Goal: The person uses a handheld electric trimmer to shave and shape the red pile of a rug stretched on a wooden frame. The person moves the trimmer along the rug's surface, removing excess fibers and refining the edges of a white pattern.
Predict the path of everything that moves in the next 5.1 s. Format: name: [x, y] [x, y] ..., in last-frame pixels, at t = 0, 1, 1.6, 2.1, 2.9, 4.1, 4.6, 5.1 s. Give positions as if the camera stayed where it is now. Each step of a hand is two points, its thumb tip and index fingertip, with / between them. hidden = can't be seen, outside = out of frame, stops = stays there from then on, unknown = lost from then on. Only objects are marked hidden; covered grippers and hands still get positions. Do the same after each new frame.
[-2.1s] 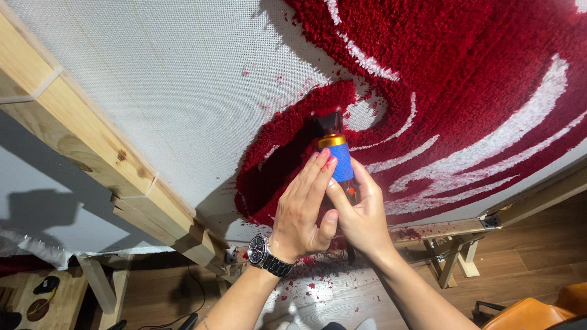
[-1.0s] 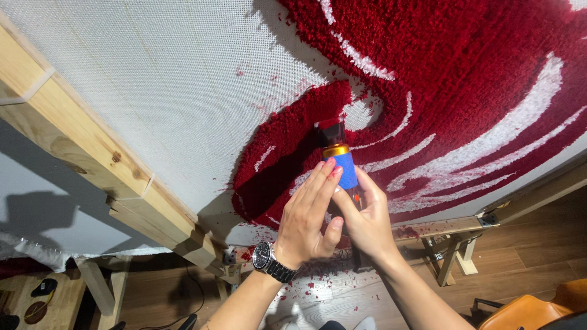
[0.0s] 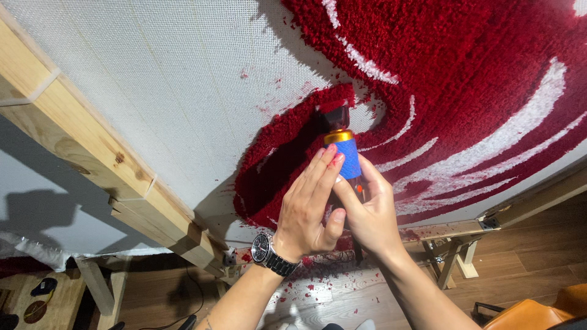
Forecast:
blue and gold electric trimmer: [344, 154] [346, 164] [345, 158] [344, 154] [344, 150] [327, 166] [325, 158] [322, 174]
left hand: [343, 211]/[342, 158] [347, 221]/[344, 168] [346, 216]/[343, 162] [344, 212]/[341, 158] [343, 211]/[341, 155] [326, 222]/[322, 170] [324, 217]/[319, 163] [320, 229]/[315, 180]
right hand: [332, 176]/[337, 149] [335, 186]/[340, 158] [334, 180]/[338, 154] [333, 177]/[337, 151] [335, 175]/[339, 146] [315, 187]/[323, 156] [313, 183]/[322, 153] [311, 197]/[319, 163]

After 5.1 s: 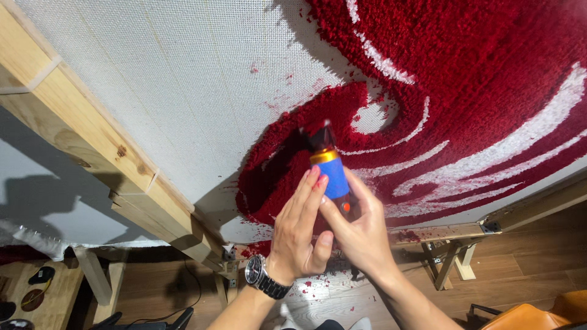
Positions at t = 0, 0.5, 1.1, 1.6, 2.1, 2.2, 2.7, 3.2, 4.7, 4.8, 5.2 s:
blue and gold electric trimmer: [331, 174] [324, 176] [314, 165] [354, 195] [413, 195] [412, 195] [401, 190] [404, 185] [414, 179] [414, 178] [421, 172]
left hand: [328, 232]/[324, 180] [322, 230]/[316, 181] [313, 224]/[305, 172] [356, 259]/[351, 211] [420, 257]/[415, 207] [420, 255]/[415, 206] [414, 246]/[405, 199] [416, 239]/[409, 193] [427, 237]/[421, 188] [429, 236]/[422, 186] [434, 232]/[429, 182]
right hand: [319, 198]/[327, 162] [312, 197]/[318, 170] [303, 188]/[308, 160] [363, 222]/[362, 178] [408, 215]/[412, 189] [405, 211]/[409, 186] [391, 205]/[396, 182] [395, 199]/[397, 176] [407, 194]/[409, 173] [407, 192]/[407, 172] [412, 186]/[413, 165]

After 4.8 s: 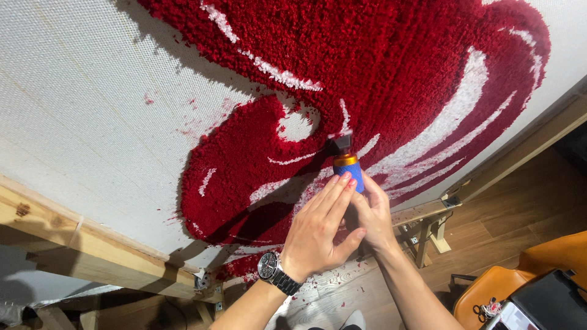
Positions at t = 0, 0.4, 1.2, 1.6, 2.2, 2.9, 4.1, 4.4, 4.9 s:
blue and gold electric trimmer: [349, 174] [352, 168] [358, 153] [361, 140] [386, 174] [364, 177] [361, 161] [363, 154] [368, 141]
left hand: [364, 230]/[352, 183] [367, 226]/[356, 178] [374, 214]/[363, 162] [379, 205]/[367, 151] [383, 240]/[374, 185] [382, 235]/[367, 187] [380, 221]/[364, 169] [382, 219]/[367, 165] [388, 211]/[372, 154]
right hand: [348, 189]/[346, 168] [350, 182]/[349, 161] [355, 168]/[352, 147] [358, 158]/[352, 137] [389, 202]/[387, 153] [361, 191]/[357, 169] [359, 174]/[354, 155] [361, 169]/[355, 151] [363, 158]/[358, 150]

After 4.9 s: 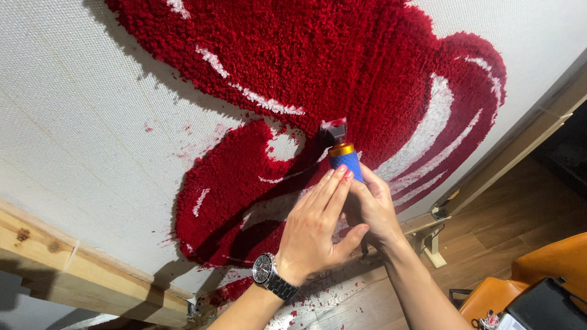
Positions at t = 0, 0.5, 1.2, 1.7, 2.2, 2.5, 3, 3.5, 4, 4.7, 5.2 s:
blue and gold electric trimmer: [346, 163] [350, 149] [357, 127] [361, 104] [366, 84] [371, 68] [421, 111] [407, 120] [397, 122] [381, 118] [368, 115]
left hand: [366, 227]/[349, 175] [370, 218]/[353, 163] [377, 204]/[361, 143] [383, 189]/[367, 123] [388, 175]/[371, 101] [388, 175]/[371, 98] [315, 198]/[306, 154] [281, 175]/[265, 134] [285, 179]/[267, 132] [283, 183]/[262, 137] [284, 186]/[262, 140]
right hand: [343, 179]/[338, 172] [347, 166]/[341, 156] [353, 146]/[348, 139] [357, 126]/[350, 119] [365, 106]/[355, 104] [369, 94]/[359, 85] [426, 147]/[425, 91] [403, 150]/[411, 100] [392, 147]/[399, 101] [378, 147]/[386, 97] [365, 145]/[375, 93]

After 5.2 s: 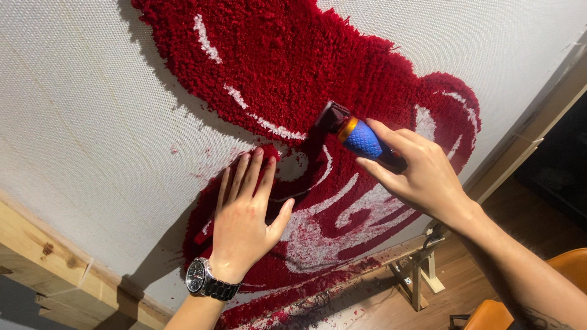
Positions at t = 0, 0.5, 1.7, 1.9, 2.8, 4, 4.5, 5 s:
blue and gold electric trimmer: [362, 139] [353, 151] [353, 169] [352, 168] [342, 164] [325, 160] [317, 158] [307, 156]
left hand: [292, 200]/[273, 160] [356, 230]/[347, 184] [366, 234]/[368, 188] [365, 233]/[367, 187] [356, 230]/[356, 183] [341, 229]/[340, 182] [333, 231]/[331, 180] [328, 235]/[321, 179]
right hand: [361, 164]/[367, 122] [353, 175]/[358, 128] [364, 191]/[362, 155] [362, 189]/[360, 154] [353, 186]/[350, 147] [336, 183]/[333, 144] [328, 182]/[326, 142] [319, 181]/[316, 140]

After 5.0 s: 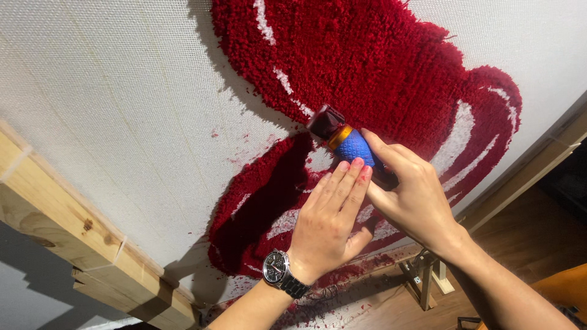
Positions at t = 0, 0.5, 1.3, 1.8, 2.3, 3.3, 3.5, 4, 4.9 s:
blue and gold electric trimmer: [352, 148] [343, 144] [332, 139] [323, 133] [309, 125] [301, 149] [337, 184] [388, 188] [395, 162]
left hand: [366, 229]/[367, 172] [356, 231]/[359, 169] [343, 227]/[347, 164] [339, 222]/[337, 159] [317, 211]/[321, 153] [327, 232]/[310, 177] [356, 262]/[348, 206] [397, 257]/[406, 209] [396, 222]/[407, 175]
right hand: [364, 174]/[364, 131] [355, 172]/[356, 126] [344, 170]/[345, 119] [334, 165]/[336, 114] [321, 160]/[322, 105] [308, 183]/[314, 125] [340, 209]/[340, 176] [385, 215]/[383, 187] [393, 185]/[392, 151]

